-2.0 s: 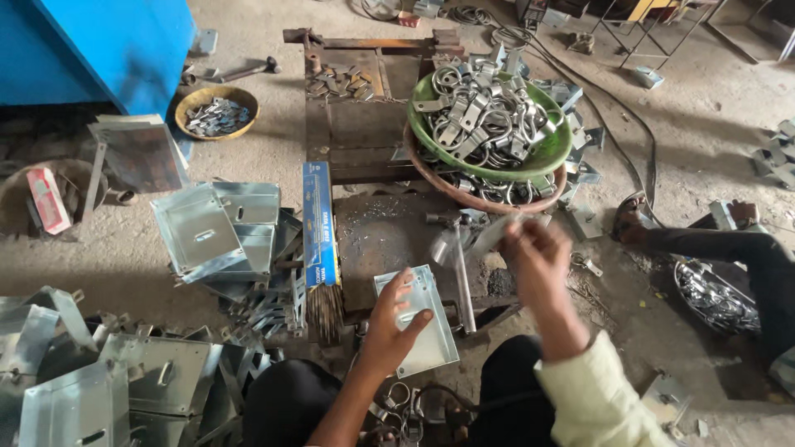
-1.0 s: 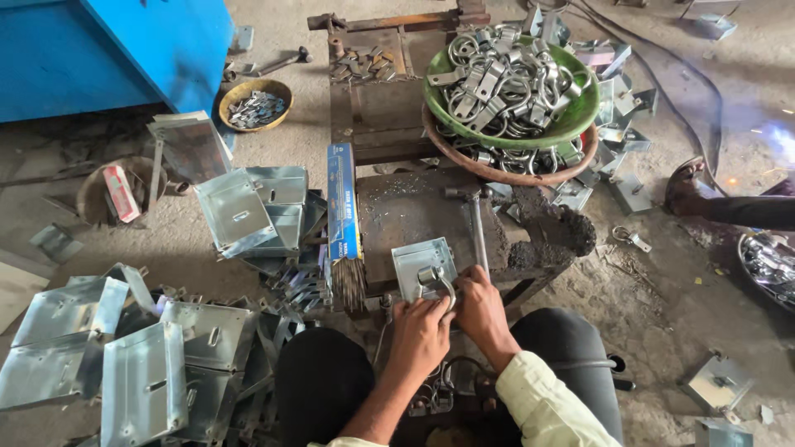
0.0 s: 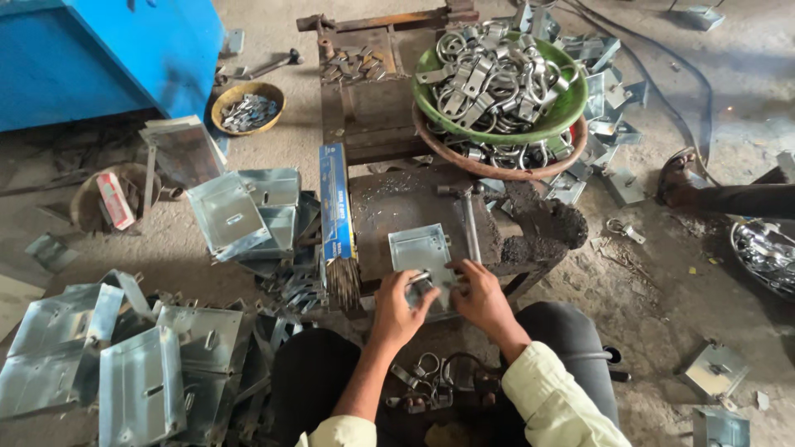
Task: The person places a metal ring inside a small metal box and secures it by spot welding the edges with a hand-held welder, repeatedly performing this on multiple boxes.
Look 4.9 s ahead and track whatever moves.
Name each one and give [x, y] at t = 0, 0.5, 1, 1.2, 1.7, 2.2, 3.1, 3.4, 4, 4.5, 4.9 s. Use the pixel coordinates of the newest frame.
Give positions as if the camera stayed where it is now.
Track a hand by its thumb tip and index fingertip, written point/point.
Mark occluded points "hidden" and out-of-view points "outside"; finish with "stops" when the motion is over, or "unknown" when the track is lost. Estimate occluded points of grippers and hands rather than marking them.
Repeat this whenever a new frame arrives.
metal ring with tab: [424, 284] [430, 256] [432, 276] [431, 277] [424, 267] [430, 267] [436, 263] [436, 267] [435, 269] [428, 273] [428, 268]
steel-handled hammer: [468, 220] [468, 220] [468, 220] [468, 220] [468, 223] [485, 246] [475, 274] [569, 310] [523, 261] [465, 277] [482, 271]
left hand: [436, 295]/[421, 277] [436, 277]/[430, 266] [447, 304]/[443, 293] [438, 310]/[443, 300] [453, 319]/[438, 281] [450, 315]/[441, 285] [448, 310]/[447, 284] [444, 301]/[447, 290] [442, 303]/[446, 294] [450, 320]/[444, 298] [439, 309]/[442, 297]
right hand: [453, 291]/[448, 265] [443, 281]/[439, 264] [444, 273]/[443, 263] [446, 274]/[442, 261] [475, 270]/[487, 253] [494, 322]/[502, 300] [493, 308]/[492, 290] [538, 315]/[536, 304] [527, 293]/[527, 299] [487, 304]/[491, 283] [491, 298]/[503, 272]

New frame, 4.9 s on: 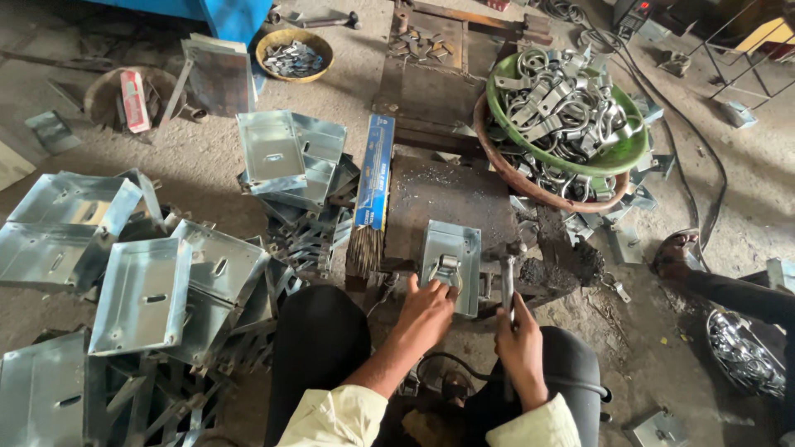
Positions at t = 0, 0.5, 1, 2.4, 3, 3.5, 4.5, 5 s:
galvanized metal box: [451, 266] [445, 269] [461, 235] [445, 221] [435, 223] [440, 193] [452, 223] [449, 221]
steel-handled hammer: [507, 286] [483, 284] [502, 288] [483, 263] [501, 238] stops
red and black hand-held welder: [604, 401] [604, 401] [604, 401] [604, 401] [604, 401] [604, 401] [550, 281] [482, 263]
left hand: [445, 311]/[450, 300] [440, 320]/[445, 304] [466, 212]/[446, 228] [461, 179]/[444, 191] [457, 187]/[426, 198] [421, 225]/[428, 245] [447, 212]/[455, 205] [448, 209]/[451, 205]
right hand: [499, 314]/[514, 294] [483, 316]/[494, 287] [488, 314]/[508, 293] [486, 296]/[493, 268] [512, 269]/[512, 254] [609, 418]/[581, 429] [555, 283]/[548, 275] [464, 276]/[491, 263]

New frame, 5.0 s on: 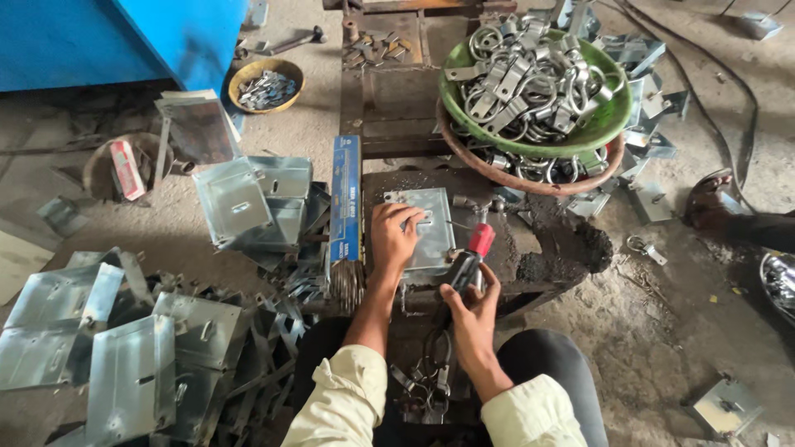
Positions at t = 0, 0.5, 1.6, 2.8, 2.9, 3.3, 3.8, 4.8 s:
red and black hand-held welder: [466, 267] [453, 256] [446, 260] [453, 259] [450, 259] stops
right hand: [445, 289]/[476, 266] [423, 288]/[469, 259] [414, 294]/[461, 262] [421, 291]/[469, 262] [419, 293]/[465, 262] [414, 294]/[460, 261] [412, 293]/[444, 257] [414, 292]/[456, 257]

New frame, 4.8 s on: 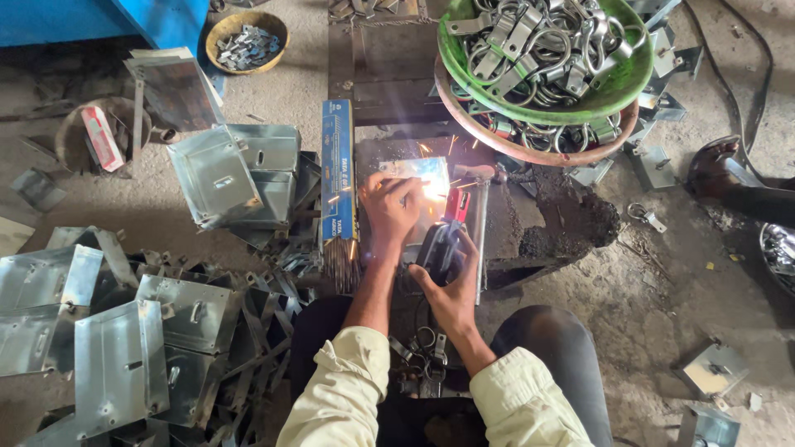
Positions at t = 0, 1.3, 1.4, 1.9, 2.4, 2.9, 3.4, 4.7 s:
galvanized metal box: [419, 199] [419, 204] [418, 202] [425, 207] [421, 202] [407, 205] [405, 202] [427, 300]
red and black hand-held welder: [445, 236] [526, 246] [577, 260] [625, 395] [642, 420] stops
left hand: [415, 186]/[423, 184] [411, 188]/[415, 181] [410, 188]/[414, 181] [465, 256]/[390, 231] [458, 245]/[384, 229] [451, 237]/[376, 235] [449, 228]/[376, 234] [357, 331]/[432, 313]
right hand: [412, 269]/[457, 231] [530, 251]/[527, 242] [605, 268]/[573, 250] [629, 373]/[605, 378] [649, 387]/[650, 370] [600, 393]/[597, 377] [562, 395]/[562, 378] [460, 264]/[509, 207]

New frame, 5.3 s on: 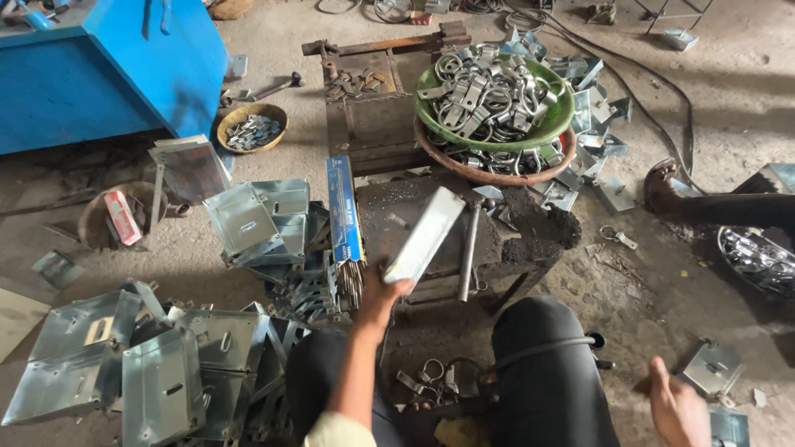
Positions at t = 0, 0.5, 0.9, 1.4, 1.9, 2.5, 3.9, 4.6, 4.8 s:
red and black hand-held welder: [598, 348] [604, 311] [497, 246] [462, 256] [465, 255] [465, 254] [430, 258] stops
left hand: [407, 283]/[390, 256] [391, 283]/[375, 222] [383, 290]/[365, 269] [378, 289]/[369, 273] [376, 289]/[369, 276] [376, 291]/[371, 276] [368, 283]/[358, 273] stops
right hand: [652, 360]/[645, 383] [630, 313]/[604, 308] [499, 266]/[495, 249] [431, 295]/[458, 266] [430, 298]/[458, 268] [432, 295]/[456, 265] [447, 297]/[440, 270] stops

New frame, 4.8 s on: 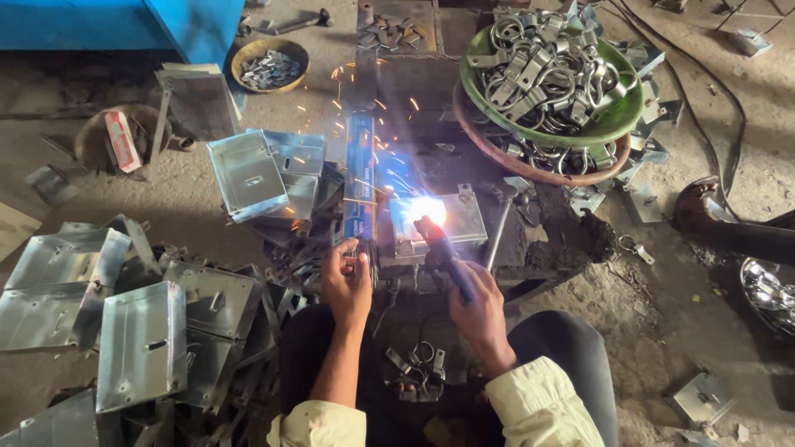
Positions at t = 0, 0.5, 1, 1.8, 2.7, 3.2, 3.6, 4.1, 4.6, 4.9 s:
galvanized metal box: [440, 223] [440, 223] [440, 223] [438, 222] [534, 236] [724, 382] outside hidden hidden hidden
red and black hand-held welder: [445, 256] [443, 258] [443, 258] [687, 332] [639, 389] stops
galvanized metal box: [142, 345] [142, 345] [142, 345] [142, 345] hidden hidden hidden hidden [152, 313] [188, 300]
left hand: [362, 256]/[352, 243] [360, 257]/[351, 244] [360, 256]/[350, 243] [406, 259]/[380, 198] [495, 268]/[498, 275] [631, 423]/[637, 411] [358, 287]/[358, 263] [311, 316]/[310, 298] [199, 330]/[170, 331] [152, 319]/[151, 314]
right hand: [455, 285]/[456, 260] [453, 284]/[455, 259] [453, 288]/[453, 261] [729, 350]/[669, 322] [591, 344]/[598, 317] [720, 413]/[736, 403] [671, 431]/[670, 434] [762, 201]/[777, 184] [463, 281]/[462, 263] [480, 270]/[477, 258]

